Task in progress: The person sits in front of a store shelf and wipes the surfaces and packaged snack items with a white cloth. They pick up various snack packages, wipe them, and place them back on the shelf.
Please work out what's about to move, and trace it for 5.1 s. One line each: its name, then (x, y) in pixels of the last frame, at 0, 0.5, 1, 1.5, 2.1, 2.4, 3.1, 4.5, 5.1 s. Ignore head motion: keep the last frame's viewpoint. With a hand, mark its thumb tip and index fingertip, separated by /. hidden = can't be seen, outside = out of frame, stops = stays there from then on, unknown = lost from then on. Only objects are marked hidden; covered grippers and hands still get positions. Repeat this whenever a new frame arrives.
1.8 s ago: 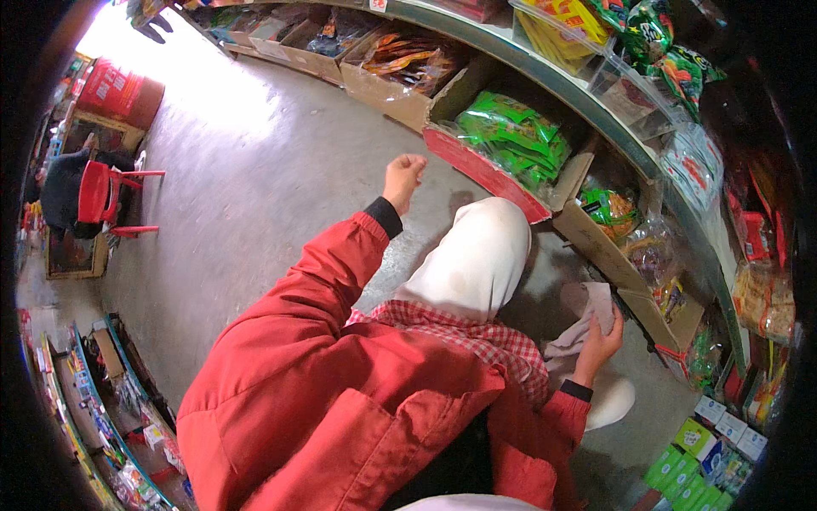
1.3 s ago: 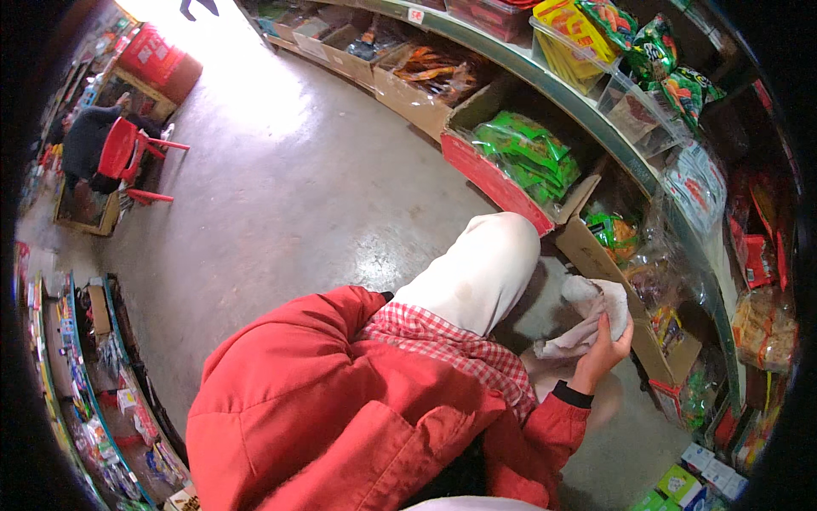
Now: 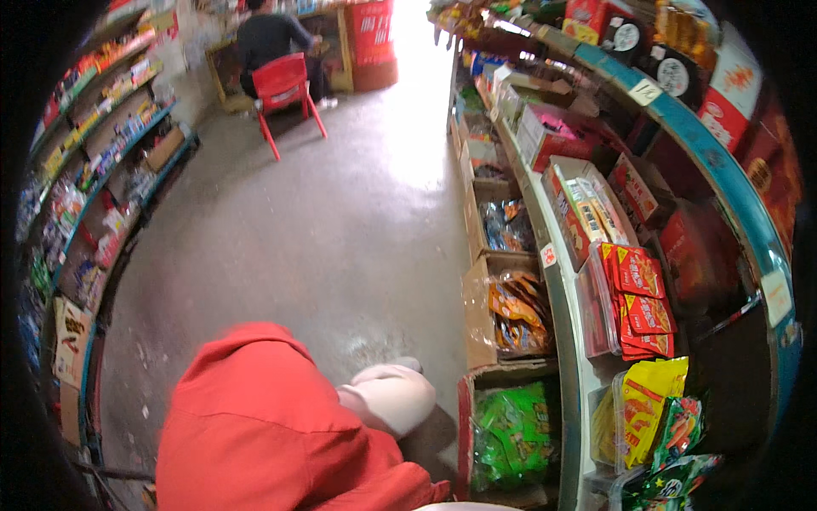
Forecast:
white cloth: (424, 501) (424, 484) (425, 465) (419, 455) (432, 439) (425, 446) (420, 463) (439, 468) (519, 468)
red snack packet: (646, 316) (646, 316) (646, 316) (646, 316) (646, 316) (646, 316) (650, 315) (673, 291) (482, 444)
left hand: (395, 400)/(393, 401) (373, 379)/(372, 381) (355, 376)/(356, 378) (362, 373)/(364, 376) (417, 282)/(421, 286) (516, 228)/(523, 239) (630, 312)/(656, 295) (650, 252)/(650, 260) (490, 425)/(485, 424)
right hand: (492, 468)/(511, 455) (452, 475)/(471, 467) (422, 467)/(440, 459) (420, 453)/(434, 447) (432, 445)/(453, 440) (429, 451)/(453, 445) (420, 468)/(444, 463) (445, 483)/(473, 484) (511, 466)/(538, 471)

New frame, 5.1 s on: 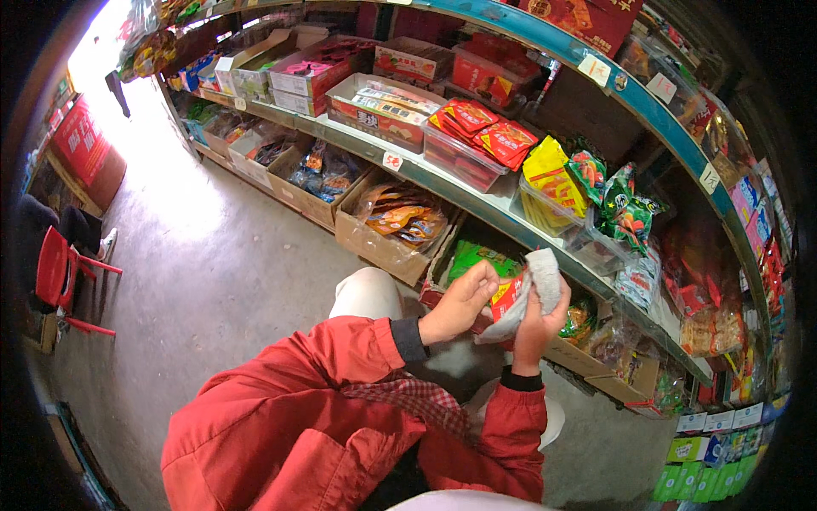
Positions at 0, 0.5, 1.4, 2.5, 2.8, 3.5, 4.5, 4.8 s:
white cloth: (539, 284) (533, 309) (494, 302) (489, 341) (490, 341) (485, 339) stops
red snack packet: (508, 298) (510, 296) (483, 290) (516, 125) (509, 132) (486, 130) (501, 139) (501, 139)
left hand: (496, 285)/(493, 289) (497, 340)/(507, 325) (473, 305)/(478, 294) (512, 123)/(502, 115) (506, 123)/(497, 112) (522, 147)/(519, 133) (529, 164)/(532, 154) (463, 176)/(471, 173)
right hand: (534, 288)/(549, 272) (520, 317)/(534, 297) (490, 325)/(501, 302) (502, 332)/(508, 316) (501, 333)/(507, 317) (498, 331)/(504, 314) (497, 332)/(502, 314) (501, 332)/(509, 311)

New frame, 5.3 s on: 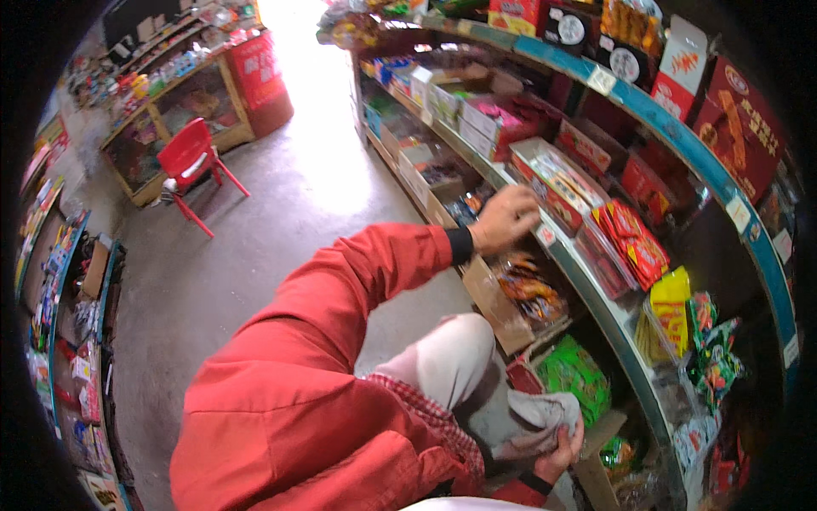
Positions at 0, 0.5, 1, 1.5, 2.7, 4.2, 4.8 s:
white cloth: (543, 419) (545, 434) (548, 445) (545, 446) (576, 348) (602, 414) (551, 390)
long yellow and white snack packet: (564, 187) (564, 187) (564, 187) (567, 188) (571, 286) (570, 377) (570, 376)
left hand: (537, 216)/(533, 213) (543, 161)/(538, 160) (558, 177)/(560, 169) (551, 178)/(555, 171) (547, 301)/(562, 298) (560, 374)/(564, 399) (550, 358)/(560, 385)
right hand: (565, 426)/(577, 408) (569, 439)/(579, 421) (573, 452)/(579, 436) (571, 450)/(578, 435) (565, 372)/(584, 354) (621, 435)/(632, 422) (538, 415)/(544, 396)

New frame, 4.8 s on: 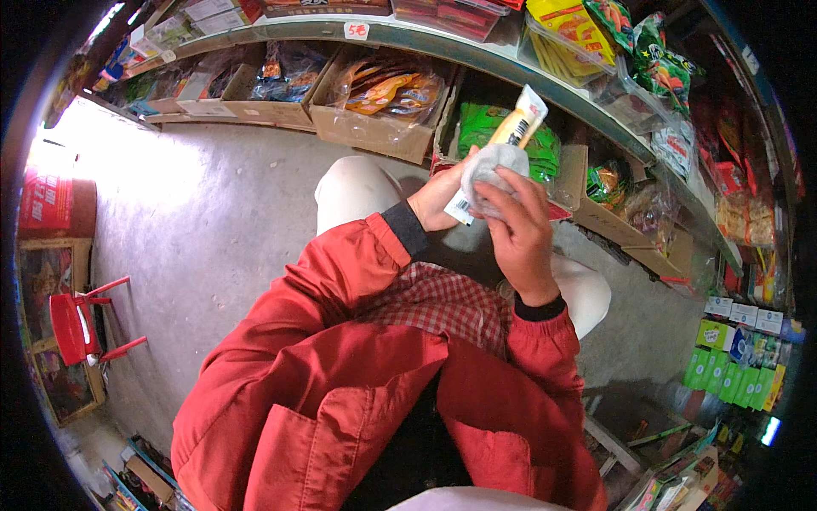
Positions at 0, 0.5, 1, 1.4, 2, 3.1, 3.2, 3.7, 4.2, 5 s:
white cloth: (494, 176) (557, 150) (525, 227) (525, 228) (519, 229) (532, 208) (530, 210) (518, 209) (515, 210) (525, 221)
long yellow and white snack packet: (503, 147) (491, 167) (361, 21) outside outside outside stops
left hand: (465, 141)/(498, 160) (461, 161)/(497, 197) (344, 22)/(372, 30) outside outside (295, 37)/(300, 30) (298, 43)/(304, 39) (284, 36)/(291, 34) outside outside
right hand: (501, 210)/(492, 189) (568, 156)/(568, 129) (558, 216)/(556, 189) (544, 211)/(537, 189) (539, 220)/(535, 196) (563, 202)/(556, 177) (565, 202)/(558, 180) (553, 195)/(545, 176) (547, 200)/(539, 178) (558, 215)/(549, 192)

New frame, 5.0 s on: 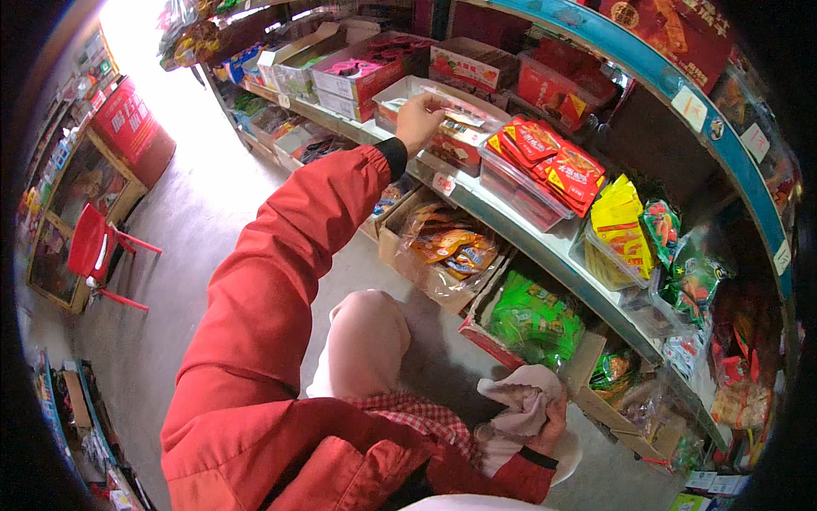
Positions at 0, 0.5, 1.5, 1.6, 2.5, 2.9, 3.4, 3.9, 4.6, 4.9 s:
white cloth: (521, 399) (522, 403) (519, 402) (518, 404) (520, 372) (489, 355) (474, 349) (479, 367) (480, 369) (473, 383)
long pink and white snack packet: hidden hidden (474, 114) (474, 109) (462, 296) (478, 349) (478, 319) (474, 311) (483, 332) (485, 330)
left hand: (441, 110)/(443, 105) (432, 112)/(433, 104) (465, 109)/(464, 100) (460, 95)/(460, 91) (460, 282)/(477, 285) (481, 339)/(495, 333) (473, 318)/(486, 307) (470, 302)/(484, 295) (478, 324)/(480, 324) (484, 324)/(483, 324)
right hand: (551, 402)/(552, 378) (552, 403)/(557, 378) (548, 404)/(553, 380) (548, 403)/(552, 383) (521, 383)/(542, 364) (486, 369)/(486, 350) (466, 375)/(462, 356) (479, 386)/(484, 367) (494, 359)/(495, 339) (487, 363)/(489, 345)

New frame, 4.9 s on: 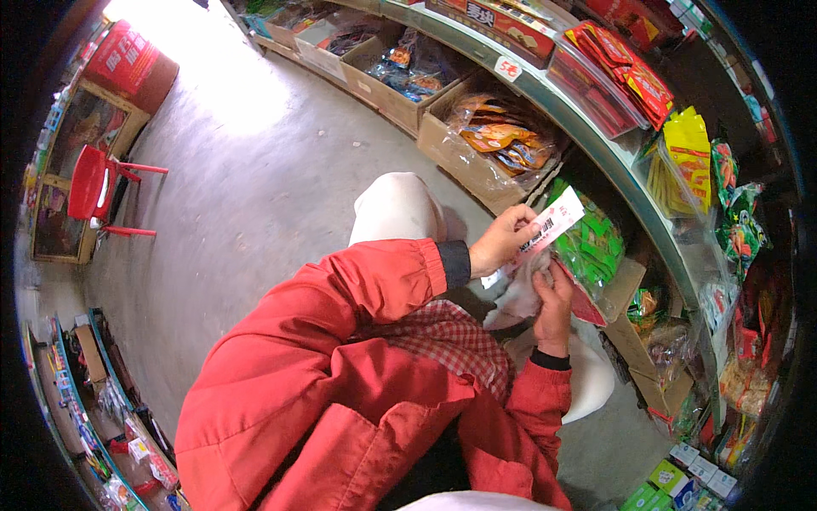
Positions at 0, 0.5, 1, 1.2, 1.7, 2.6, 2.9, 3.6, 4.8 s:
white cloth: (523, 291) (525, 295) (506, 283) (515, 284) (505, 284) (504, 280) (504, 276) (504, 278) (570, 253)
long pink and white snack packet: (536, 234) (541, 238) (523, 169) (490, 89) outside (510, 4) (524, 18) (524, 18) hidden
long green and white snack packet: hidden hidden (531, 1) (531, 1) (531, 1) (531, 1) (531, 1) (549, 3) (561, 257)
left hand: (541, 225)/(539, 226) (547, 232)/(542, 231) (517, 148)/(517, 153) (483, 61)/(497, 63) outside outside (524, 4)/outside outside (552, 232)/(551, 229)
right hand: (542, 270)/(543, 250) (548, 274)/(553, 254) (526, 282)/(526, 260) (535, 281)/(537, 260) (526, 281)/(524, 262) (522, 278)/(513, 260) (518, 279)/(513, 260) (517, 278)/(514, 261) (547, 289)/(546, 270)

